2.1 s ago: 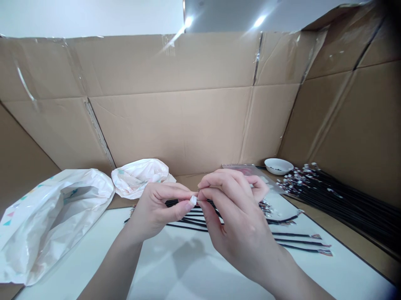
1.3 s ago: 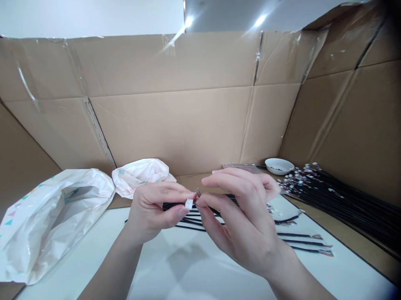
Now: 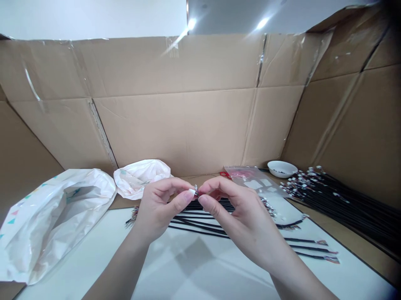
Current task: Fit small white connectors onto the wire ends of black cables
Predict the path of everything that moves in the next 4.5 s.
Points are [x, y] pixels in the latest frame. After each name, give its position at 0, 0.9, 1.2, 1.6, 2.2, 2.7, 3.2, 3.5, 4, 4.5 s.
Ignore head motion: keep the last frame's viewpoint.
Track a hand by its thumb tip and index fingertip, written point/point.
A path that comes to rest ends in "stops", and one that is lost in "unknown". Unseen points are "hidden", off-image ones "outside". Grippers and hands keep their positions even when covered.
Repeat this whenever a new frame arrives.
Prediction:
black cable with colored wire ends: [197, 193] [207, 199] [205, 196] [202, 195] [200, 198] [199, 194] [204, 198] [203, 198] [203, 198] [203, 202]
left hand: [193, 192]/[196, 193] [194, 195]/[197, 198] [194, 190]/[197, 195] [194, 187]/[197, 192] [197, 186]/[199, 196] [199, 186]/[199, 200] [198, 187]/[201, 200] [198, 185]/[198, 201] [199, 186]/[198, 198] [200, 192]/[197, 206]
right hand: [200, 196]/[199, 200] [206, 183]/[208, 195] [206, 188]/[207, 183] [208, 192]/[201, 196] [203, 190]/[199, 201] [204, 197]/[199, 205] [207, 187]/[205, 197] [208, 189]/[206, 196] [208, 190]/[204, 197] [207, 193]/[206, 204]

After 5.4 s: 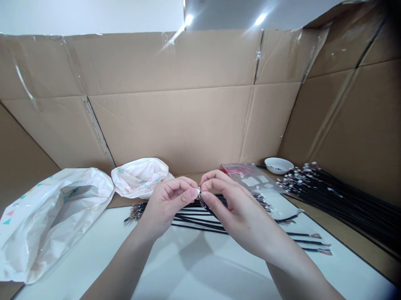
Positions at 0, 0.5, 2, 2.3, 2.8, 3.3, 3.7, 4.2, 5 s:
small white connector: [198, 191] [198, 192] [197, 194] [197, 194] [196, 194] [192, 186] [190, 184] [192, 186] [193, 190]
black cable with colored wire ends: [203, 203] [204, 204] [202, 202] [201, 201] [198, 190] stops
left hand: [198, 190]/[196, 203] [199, 190]/[196, 202] [197, 194]/[196, 205] [197, 195]/[197, 202] [193, 194]/[196, 201] [191, 186]/[193, 195] [190, 186]/[192, 193] [191, 188]/[192, 195] [190, 191]/[190, 196]
right hand: [203, 192]/[206, 206] [203, 192]/[206, 206] [205, 193]/[205, 206] [207, 193]/[203, 204] [208, 190]/[201, 201] [202, 188]/[198, 195] [203, 188]/[197, 192] [203, 189]/[199, 194] [204, 189]/[200, 197]

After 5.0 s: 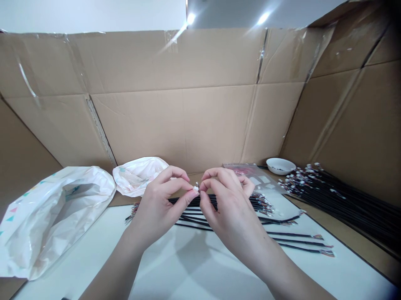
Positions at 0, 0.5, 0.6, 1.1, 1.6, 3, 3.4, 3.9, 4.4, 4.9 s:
black cable with colored wire ends: [199, 190] [206, 194] [201, 189] [201, 190] [203, 194] [201, 199] [201, 197] [202, 195] [199, 195] [200, 199]
left hand: [192, 190]/[193, 196] [198, 184]/[199, 191] [196, 183]/[196, 192] [197, 185]/[199, 195] [197, 192]/[199, 198] [195, 196]/[198, 203] [193, 189]/[195, 197] [194, 189]/[196, 197] [191, 184]/[190, 196] [195, 187]/[194, 201]
right hand: [206, 189]/[203, 196] [213, 181]/[208, 186] [210, 185]/[206, 190] [207, 187]/[204, 196] [207, 192]/[206, 201] [203, 195]/[202, 205] [206, 188]/[204, 194] [205, 186]/[204, 197] [201, 188]/[201, 200] [203, 192]/[203, 204]

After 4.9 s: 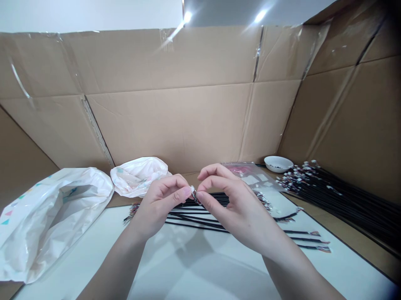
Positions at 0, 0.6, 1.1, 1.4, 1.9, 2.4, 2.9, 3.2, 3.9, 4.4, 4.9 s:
black cable with colored wire ends: [196, 198] [195, 193] [195, 193] [196, 192] [203, 200] [197, 194] [210, 211] [210, 211] [202, 203] [200, 200] [201, 199]
left hand: [191, 186]/[190, 201] [188, 184]/[187, 198] [188, 182]/[187, 196] [190, 182]/[188, 196] [193, 187]/[193, 197] [193, 184]/[191, 198] [200, 191]/[195, 204] [199, 192]/[194, 205] [199, 193]/[193, 204] [194, 191]/[192, 201] [195, 194]/[193, 204]
right hand: [199, 191]/[199, 203] [198, 188]/[195, 196] [196, 188]/[192, 198] [196, 187]/[194, 196] [196, 185]/[195, 196] [200, 193]/[201, 204] [204, 198]/[210, 210] [204, 200]/[212, 212] [204, 195]/[206, 205] stops

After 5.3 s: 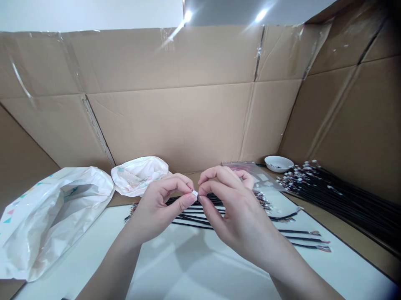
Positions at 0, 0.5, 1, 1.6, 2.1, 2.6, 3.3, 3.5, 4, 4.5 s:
small white connector: [195, 193] [193, 192] [190, 184] [190, 184] [195, 187] [196, 188] [190, 183] stops
black cable with colored wire ends: [199, 199] [196, 197] [193, 192] [193, 192] [197, 192] [199, 193] [197, 194] [198, 191] [196, 186] [201, 185]
left hand: [195, 194]/[191, 204] [194, 193]/[191, 203] [191, 183]/[196, 193] [189, 182]/[194, 193] [193, 184]/[194, 197] [194, 187]/[198, 195] [189, 182]/[193, 191] [190, 180]/[195, 188] [193, 182]/[193, 194] [195, 185]/[201, 184]
right hand: [205, 193]/[202, 204] [203, 191]/[202, 203] [199, 197]/[196, 198] [200, 195]/[197, 197] [201, 191]/[200, 198] [202, 192]/[201, 198] [201, 184]/[196, 194] [201, 182]/[196, 192] [198, 184]/[198, 195] [203, 177]/[204, 191]

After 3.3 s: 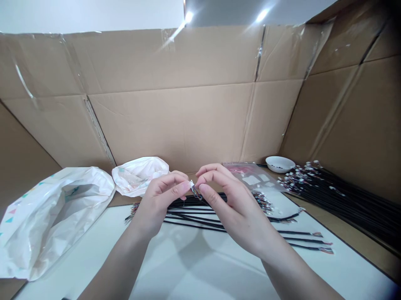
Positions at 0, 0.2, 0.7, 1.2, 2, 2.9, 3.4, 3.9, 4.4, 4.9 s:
black cable with colored wire ends: [197, 194] [198, 191] [197, 186] [202, 185] [203, 184] [200, 184] [202, 184] [206, 185] [204, 184] [200, 182]
left hand: [190, 182]/[194, 191] [191, 180]/[195, 188] [194, 182]/[193, 194] [195, 185]/[201, 184] [194, 184]/[197, 173] [193, 185]/[199, 175] [193, 187]/[204, 177] [193, 186]/[196, 187] [193, 185]/[196, 185] [196, 184]/[195, 176]
right hand: [202, 184]/[196, 194] [202, 182]/[196, 192] [198, 184]/[199, 195] [204, 177]/[205, 191] [204, 175]/[204, 186] [203, 179]/[203, 188] [203, 178]/[202, 186] [207, 172]/[207, 183] [211, 178]/[200, 185] [204, 180]/[199, 186]

